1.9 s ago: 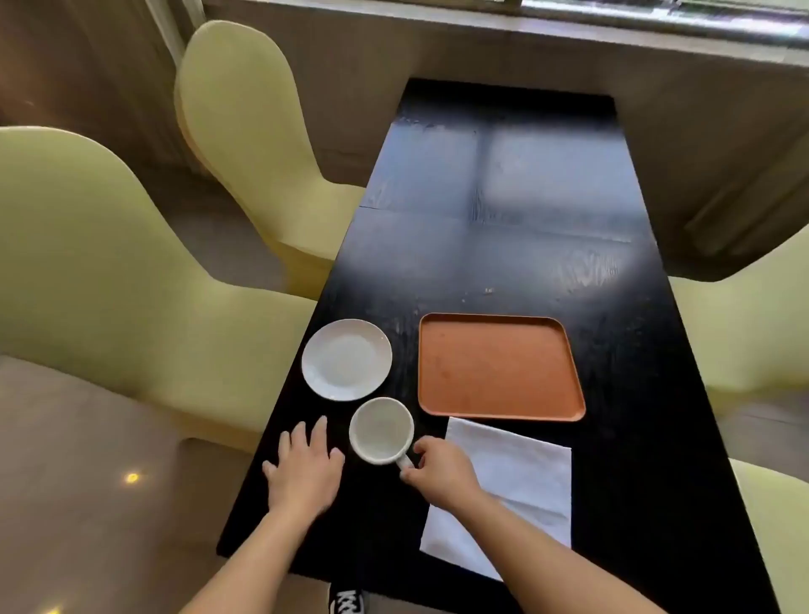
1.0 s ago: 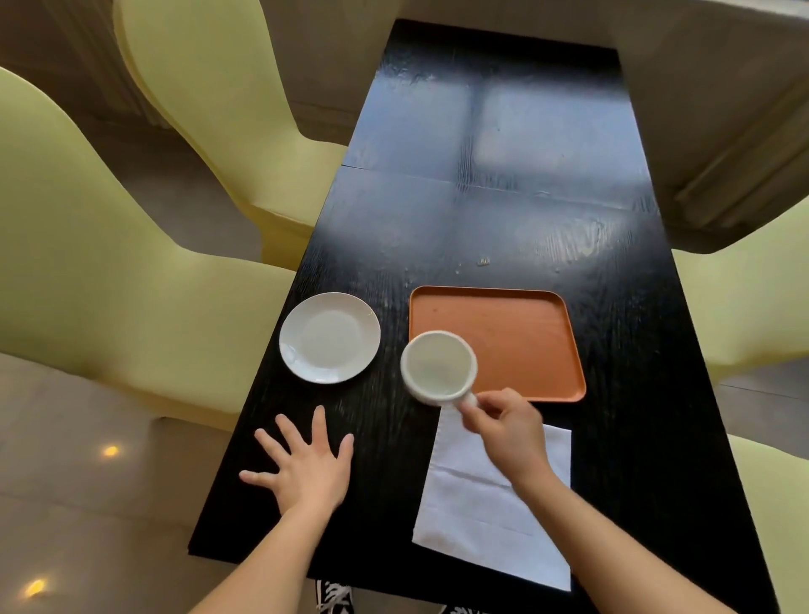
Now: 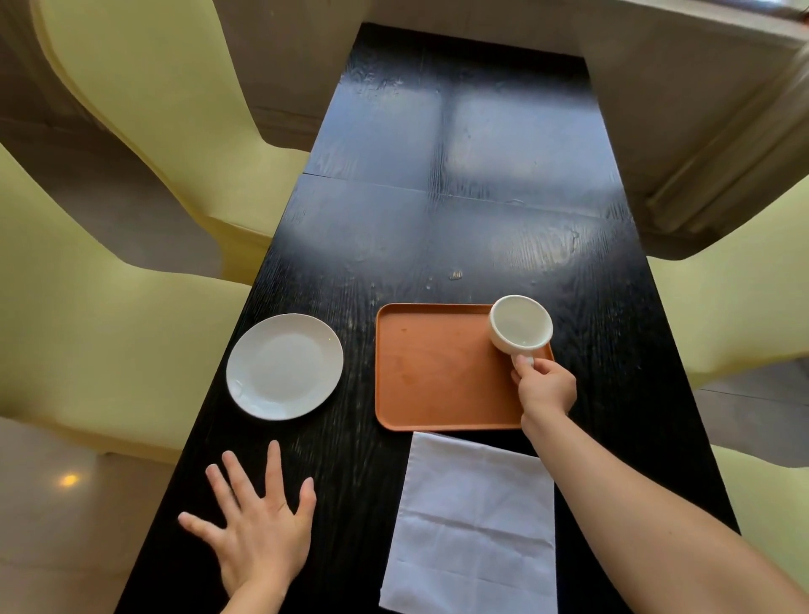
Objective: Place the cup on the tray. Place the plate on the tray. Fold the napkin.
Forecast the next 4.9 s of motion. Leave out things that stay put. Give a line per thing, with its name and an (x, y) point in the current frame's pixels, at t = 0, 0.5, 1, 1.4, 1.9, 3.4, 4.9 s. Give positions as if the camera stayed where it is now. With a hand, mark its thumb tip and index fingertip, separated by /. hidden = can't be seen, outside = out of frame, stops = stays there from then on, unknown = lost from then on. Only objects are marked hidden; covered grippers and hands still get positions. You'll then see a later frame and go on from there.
white plate: (284, 366) (284, 366) (284, 366) (286, 366) (313, 346) (409, 338) (409, 338)
white cloth napkin: (474, 527) (474, 527) (474, 527) (474, 527) (474, 527) (474, 527) (472, 547)
left hand: (304, 479)/(264, 445) (305, 481)/(266, 447) (305, 482)/(266, 449) (308, 485)/(271, 451) (307, 481)/(266, 448) (305, 483)/(267, 446) (385, 573)/(399, 559)
right hand: (520, 355)/(517, 363) (507, 365)/(515, 367) (344, 365)/(344, 381) (340, 379)/(339, 375) (363, 378)/(356, 373) (474, 415)/(472, 406) outside/(553, 594)

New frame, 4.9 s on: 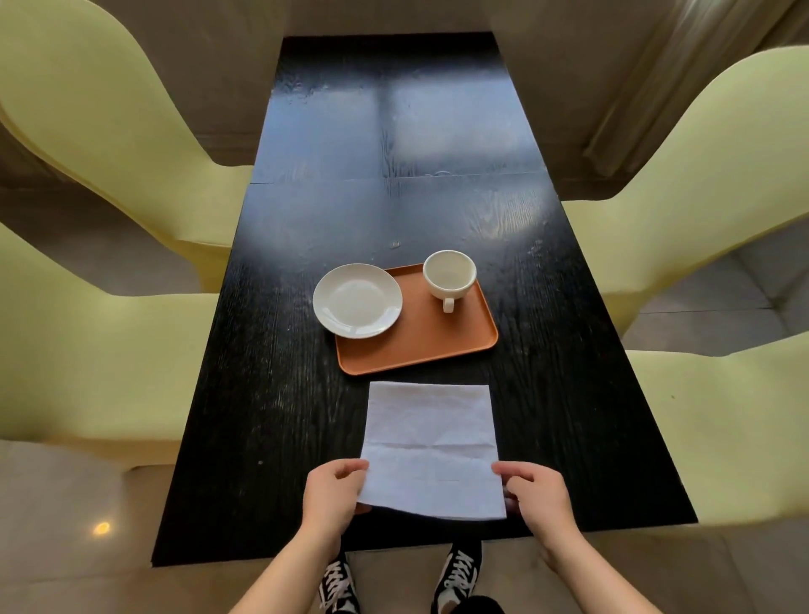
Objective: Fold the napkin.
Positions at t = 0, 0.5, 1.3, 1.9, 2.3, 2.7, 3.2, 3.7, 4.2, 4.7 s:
white cloth napkin: (430, 448) (430, 426) (428, 418) (430, 416) (432, 417) (432, 417) (432, 414) (466, 400) (464, 409) (461, 411)
left hand: (359, 475)/(368, 464) (371, 441)/(375, 441) (390, 420)/(365, 403) (385, 408)/(366, 396) (396, 431)/(365, 414) (386, 434)/(377, 427) (384, 420)/(385, 411) (471, 419)/(469, 405) (479, 450)/(480, 449) (493, 486)/(488, 428)
right hand: (509, 484)/(493, 466) (495, 442)/(493, 438) (480, 413)/(493, 412) (489, 413)/(496, 421) (456, 443)/(446, 428) (487, 455)/(475, 435) (487, 448)/(478, 430) (501, 414)/(485, 418) (495, 413)/(490, 403) (489, 402)/(489, 373)

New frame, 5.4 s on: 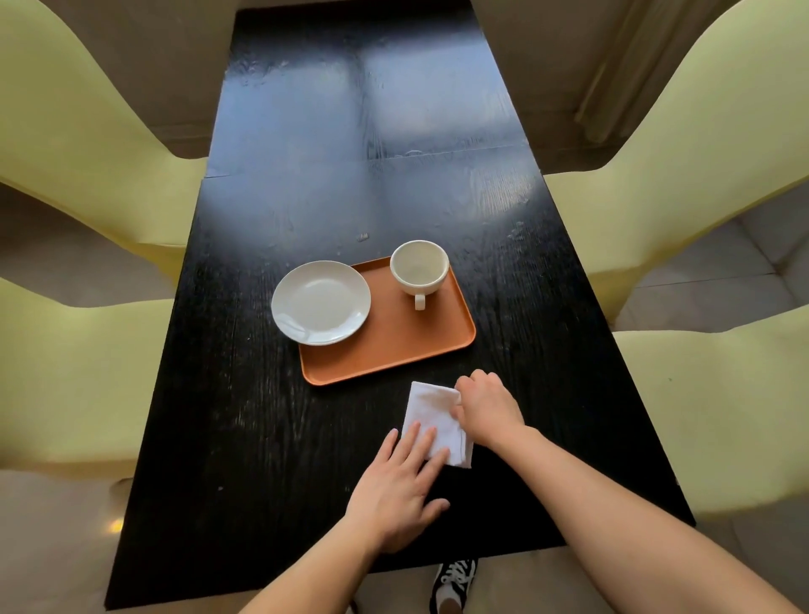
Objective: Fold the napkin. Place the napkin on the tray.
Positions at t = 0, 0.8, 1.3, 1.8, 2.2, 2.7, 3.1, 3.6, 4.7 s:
white cloth napkin: (439, 424) (435, 390) (431, 347) (422, 328) stops
left hand: (447, 498)/(445, 440) (327, 404)/(309, 392) (409, 361)/(411, 360) (400, 338)/(392, 338) (377, 350)/(377, 334) (322, 370)/(294, 353) (329, 366)/(296, 353) (328, 371)/(296, 357) (307, 378)/(290, 357)
right hand: (457, 399)/(460, 391) (460, 392)/(461, 381) (450, 353)/(457, 347) (444, 335)/(451, 324) (452, 329)/(465, 315) (410, 291)/(421, 305) (432, 289)/(434, 308) (439, 281)/(445, 300) (468, 315)/(461, 315)

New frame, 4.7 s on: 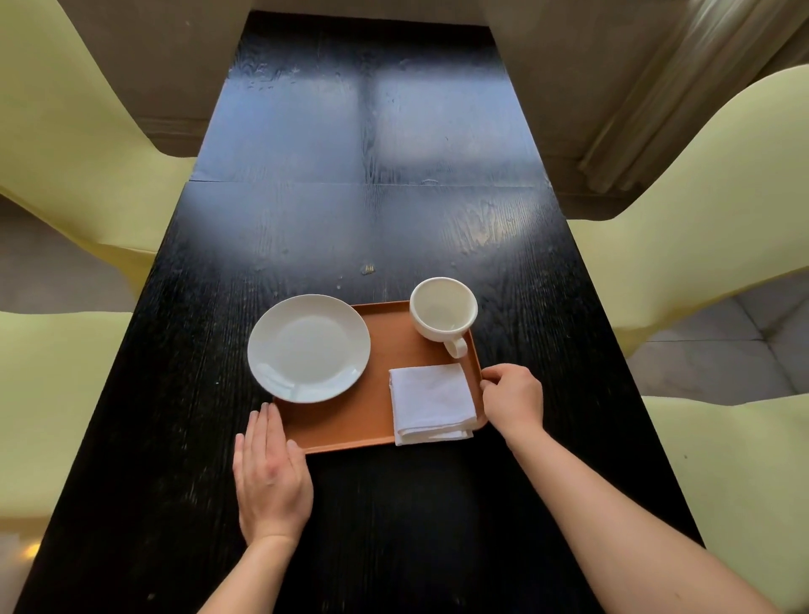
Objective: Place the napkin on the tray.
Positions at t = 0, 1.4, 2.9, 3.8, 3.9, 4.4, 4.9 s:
white plate: (308, 348) (308, 348) (308, 348) (308, 348) (308, 348) (310, 350) (330, 358)
white cloth napkin: (431, 403) (431, 403) (433, 395) (430, 390) (440, 389) stops
left hand: (286, 443)/(268, 412) (284, 446)/(268, 417) (287, 448)/(267, 417) (267, 429)/(243, 400) (245, 402)/(216, 375) (248, 364)/(259, 372) (274, 380)/(293, 359)
right hand: (487, 377)/(478, 375) (459, 341)/(459, 363) (411, 445)/(414, 412) (407, 426)/(416, 392) (388, 398)/(391, 368) (366, 348)/(364, 356) (368, 352)/(371, 342)

